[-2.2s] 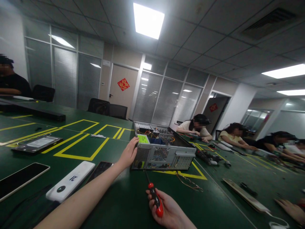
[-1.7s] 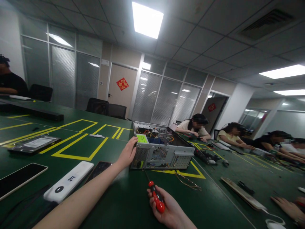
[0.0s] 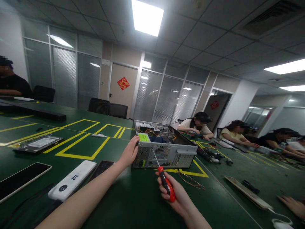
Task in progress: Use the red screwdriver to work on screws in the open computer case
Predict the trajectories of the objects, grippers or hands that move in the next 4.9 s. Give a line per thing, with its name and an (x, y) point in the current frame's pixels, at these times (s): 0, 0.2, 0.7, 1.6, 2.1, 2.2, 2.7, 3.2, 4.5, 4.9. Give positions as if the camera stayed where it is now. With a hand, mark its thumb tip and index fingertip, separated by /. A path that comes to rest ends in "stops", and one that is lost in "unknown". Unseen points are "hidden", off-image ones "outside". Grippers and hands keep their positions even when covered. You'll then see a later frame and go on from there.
red and black screwdriver: (163, 177) (164, 176) (163, 177) (163, 175) (162, 173) (161, 174) (154, 175) (161, 175) (143, 194) (143, 193)
right hand: (164, 171)/(159, 173) (164, 171)/(160, 172) (164, 172)/(158, 172) (167, 172)/(157, 171) (167, 179)/(159, 175) (163, 179)/(158, 177) (160, 187)/(151, 173) (164, 173)/(155, 172) (146, 195)/(139, 192) (146, 194)/(139, 192)

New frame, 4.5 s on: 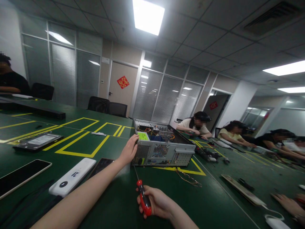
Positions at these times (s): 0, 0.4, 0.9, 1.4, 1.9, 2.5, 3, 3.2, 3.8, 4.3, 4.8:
red and black screwdriver: (142, 191) (142, 190) (141, 190) (135, 190) (138, 189) (139, 187) (134, 187) (139, 185) (147, 181) (150, 178) (152, 176)
right hand: (145, 192)/(138, 190) (145, 192)/(138, 189) (143, 192)/(138, 189) (142, 210)/(134, 183) (140, 196)/(133, 195) (141, 193)/(136, 196) (140, 201)/(132, 191) (142, 191)/(138, 192) (149, 200)/(143, 189) (150, 192)/(147, 183) (150, 182)/(149, 179)

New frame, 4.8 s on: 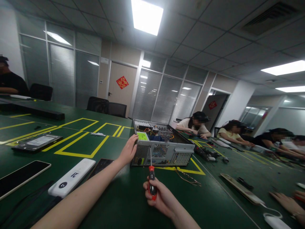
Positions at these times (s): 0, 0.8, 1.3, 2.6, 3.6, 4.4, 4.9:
red and black screwdriver: (152, 176) (156, 173) (155, 173) (159, 174) stops
right hand: (150, 181)/(149, 179) (158, 172)/(152, 175) (157, 171)/(152, 175) (160, 169)/(159, 175) (160, 169)/(158, 174) (160, 169)/(153, 170) (160, 169)/(152, 170)

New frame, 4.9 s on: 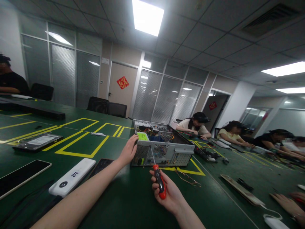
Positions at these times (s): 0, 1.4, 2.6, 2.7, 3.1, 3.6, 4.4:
red and black screwdriver: (157, 175) (152, 180) (140, 190) (140, 189) (140, 189) (142, 186) (140, 189)
right hand: (160, 170)/(152, 171) (153, 174)/(148, 177) (143, 182)/(135, 187) (144, 181)/(135, 187) (142, 186)/(135, 191) (144, 184)/(139, 189) (142, 186)/(136, 191)

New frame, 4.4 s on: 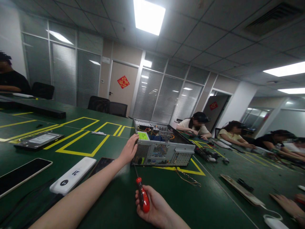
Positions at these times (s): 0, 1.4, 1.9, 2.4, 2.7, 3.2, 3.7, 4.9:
red and black screwdriver: (141, 188) (144, 185) (152, 175) (149, 174) (148, 173) (146, 170) (143, 172) (151, 171)
right hand: (142, 185)/(136, 190) (147, 183)/(140, 184) (153, 174)/(149, 172) (151, 172)/(145, 170) (152, 171)/(145, 169) (152, 179)/(143, 173) (153, 190)/(141, 172) (155, 174)/(150, 173)

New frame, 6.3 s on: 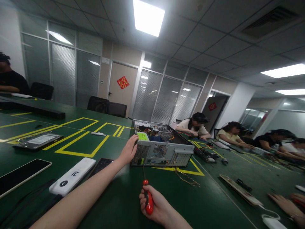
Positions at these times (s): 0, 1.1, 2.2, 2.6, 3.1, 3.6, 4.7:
red and black screwdriver: (147, 190) (147, 190) (148, 190) (150, 190) (150, 191) (150, 190) (154, 188)
right hand: (143, 185)/(144, 190) (144, 185)/(144, 191) (147, 188)/(143, 188) (153, 195)/(147, 188) (148, 199)/(147, 191) (149, 197)/(148, 191) (156, 189)/(152, 191)

